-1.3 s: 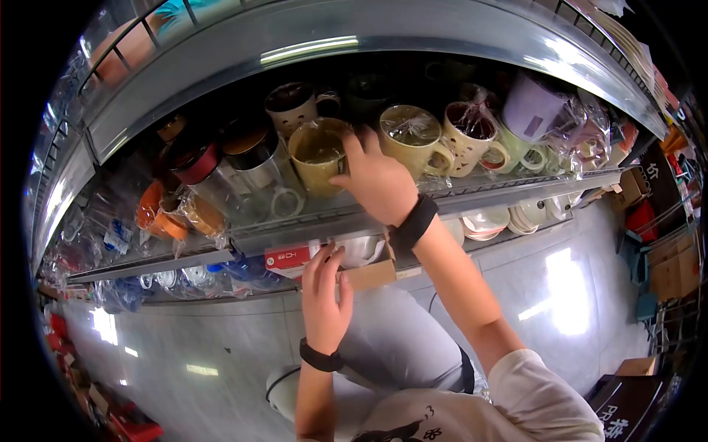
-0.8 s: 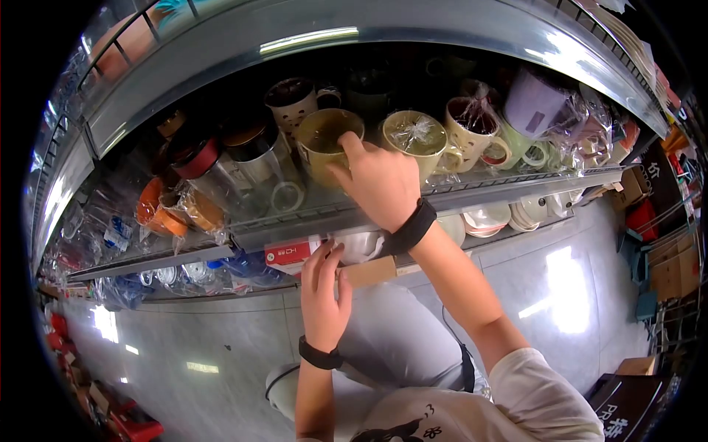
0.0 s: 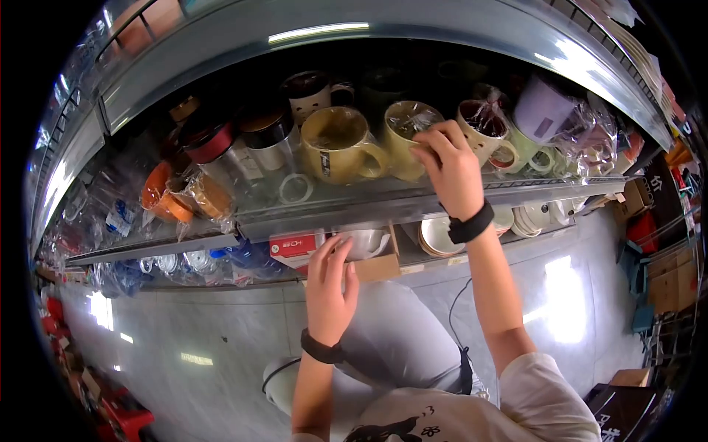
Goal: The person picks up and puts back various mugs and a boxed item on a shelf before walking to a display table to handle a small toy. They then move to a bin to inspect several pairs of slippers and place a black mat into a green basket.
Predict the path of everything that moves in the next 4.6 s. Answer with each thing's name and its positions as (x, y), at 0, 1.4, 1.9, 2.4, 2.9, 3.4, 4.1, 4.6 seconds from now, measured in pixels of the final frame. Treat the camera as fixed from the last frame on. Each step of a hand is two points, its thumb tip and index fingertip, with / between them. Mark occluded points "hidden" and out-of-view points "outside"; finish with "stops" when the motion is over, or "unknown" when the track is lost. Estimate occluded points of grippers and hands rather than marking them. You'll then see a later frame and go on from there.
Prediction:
lavender mug in plastic wrap: (544, 110) (548, 111) (512, 82) (433, 75) (436, 81) stops
dusty pink mug in plastic wrap: (592, 127) (592, 127) (592, 127) (592, 127) (592, 127) (592, 127) (573, 101) hidden
left hand: (349, 268)/(349, 242) (357, 265)/(358, 241) (353, 265)/(353, 241) (351, 269)/(351, 243) (350, 268)/(355, 244) (364, 262)/(365, 236) (390, 267)/(392, 242) (386, 271)/(389, 248)
right hand: (418, 149)/(420, 142) (577, 135)/(598, 112) (550, 91)/(556, 87) (474, 62)/(477, 47) (469, 58)/(467, 46) (614, 156)/(620, 142) (594, 102)/(587, 99) (527, 57)/(533, 44)

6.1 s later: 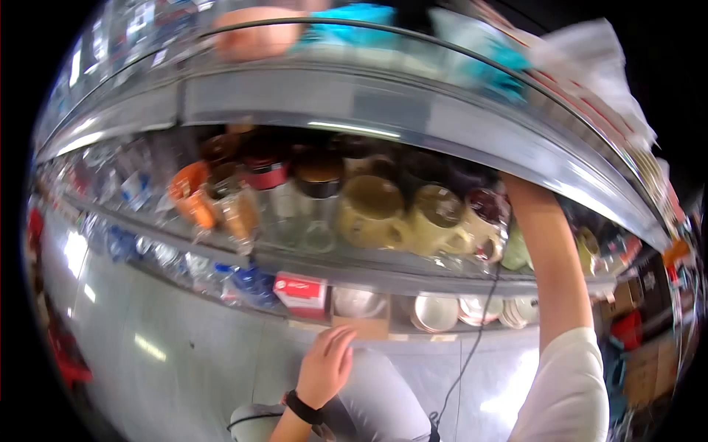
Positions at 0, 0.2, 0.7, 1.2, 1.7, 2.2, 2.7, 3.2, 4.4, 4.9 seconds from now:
left hand: (349, 350)/(353, 332) (354, 345)/(360, 329) (360, 338)/(367, 322) (363, 337)/(369, 322) (370, 338)/(375, 324) (375, 339)/(382, 325) (382, 337)/(389, 324) (377, 338)/(384, 324) (370, 337)/(379, 322) (368, 337)/(377, 322)
right hand: (471, 133)/(465, 118) (474, 145)/(463, 127) (551, 283)/(561, 267) (572, 261)/(577, 253) (570, 268)/(582, 245) (591, 256)/(595, 251) (593, 262)/(590, 251) (537, 257)/(546, 239) (500, 245)/(505, 209) (460, 238)/(448, 223)

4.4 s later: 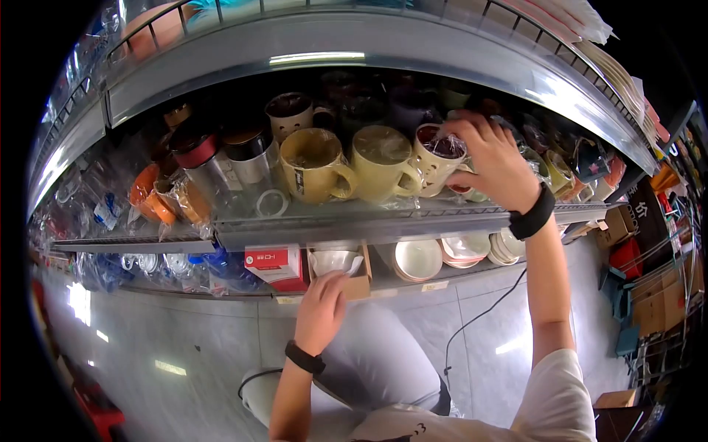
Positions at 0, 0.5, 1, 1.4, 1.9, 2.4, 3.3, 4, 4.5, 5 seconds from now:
mustard yellow mug with dark print: (312, 166) (312, 166) (289, 176) (120, 211) (120, 211) hidden hidden hidden hidden hidden
left hand: (341, 295)/(345, 277) (339, 296)/(344, 278) (329, 293)/(331, 276) (294, 278)/(290, 259) (145, 430)/(131, 406) unknown
right hand: (456, 172)/(450, 130) (410, 172)/(392, 157) (341, 175)/(317, 159) (319, 241)/(299, 207) unknown

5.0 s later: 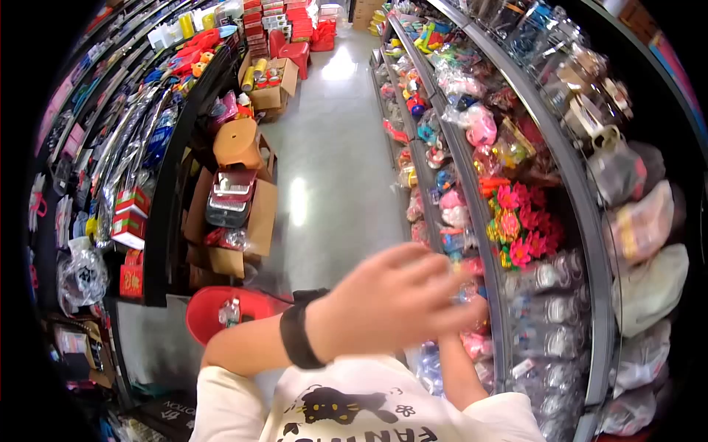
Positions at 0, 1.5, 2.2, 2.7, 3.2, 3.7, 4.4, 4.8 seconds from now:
left hand: (444, 306)/(469, 297) (290, 86)/(286, 91) (270, 58)/(269, 61) (262, 68)/(261, 72) (270, 39)/(270, 42) (306, 66)/(308, 69) (291, 76)/(293, 79) (239, 72)/(235, 76)
right hand: (417, 298)/(413, 297) (368, 81)/(367, 82) (345, 58)/(344, 60) (337, 52)/(338, 55) (295, 29)/(296, 30) (284, 61)/(285, 63) (271, 58)/(271, 61) (239, 61)/(238, 63)

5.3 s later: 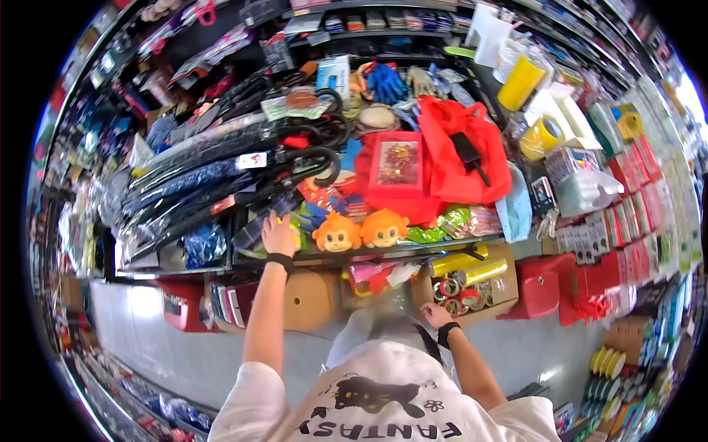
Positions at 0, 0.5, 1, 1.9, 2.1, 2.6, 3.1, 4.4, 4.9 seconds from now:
left hand: (291, 231)/(287, 215) (294, 243)/(286, 219) (299, 241)/(285, 218) (267, 292)/(265, 282) (290, 356)/(285, 343) (299, 417)/(291, 413) (264, 440)/(258, 437) (184, 428)/(184, 428) (142, 397)/(141, 396)
right hand: (424, 310)/(421, 308) (428, 329)/(426, 328) (426, 323)/(424, 322) (423, 316)/(420, 318) (423, 310)/(421, 311) (370, 303)/(369, 305) (253, 383)/(255, 382) (141, 330)/(142, 329) (161, 348)/(164, 350)

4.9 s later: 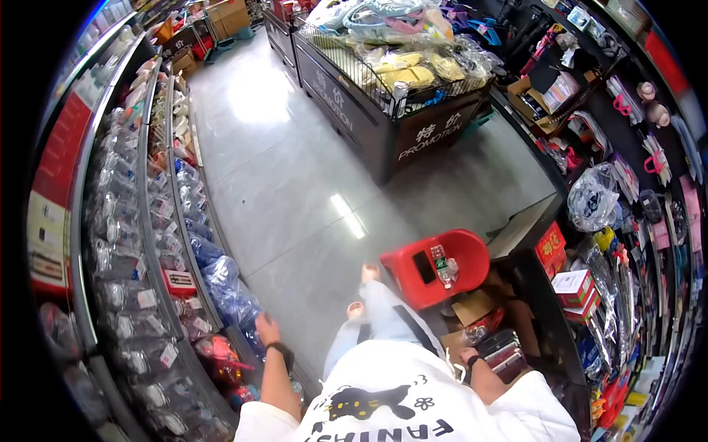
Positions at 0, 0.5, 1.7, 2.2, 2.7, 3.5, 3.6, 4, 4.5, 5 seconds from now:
black slippers in plastic bag: hidden hidden (458, 59) (458, 59) (454, 54) (455, 56) (455, 58) (463, 42) stops
dark grey slippers in plastic bag: hidden (479, 65) (479, 65) (479, 65) (470, 58) (476, 50) stops
left hand: (271, 320)/(266, 312) (330, 229)/(335, 223) (490, 94)/(488, 89) (484, 75)/(479, 82) (468, 69)/(464, 75) (471, 67)/(461, 75) (470, 67)/(460, 77) (483, 56)/(469, 57) (463, 63)/(448, 59) (458, 69)/(440, 57)
right hand: (455, 351)/(454, 355) (446, 244)/(443, 244) (520, 126)/(518, 126) (522, 83)/(520, 89) (490, 70)/(492, 77) (463, 67)/(459, 67) (465, 68)/(460, 68) (476, 56)/(468, 52) (479, 56)/(476, 44) (483, 59)/(475, 48)

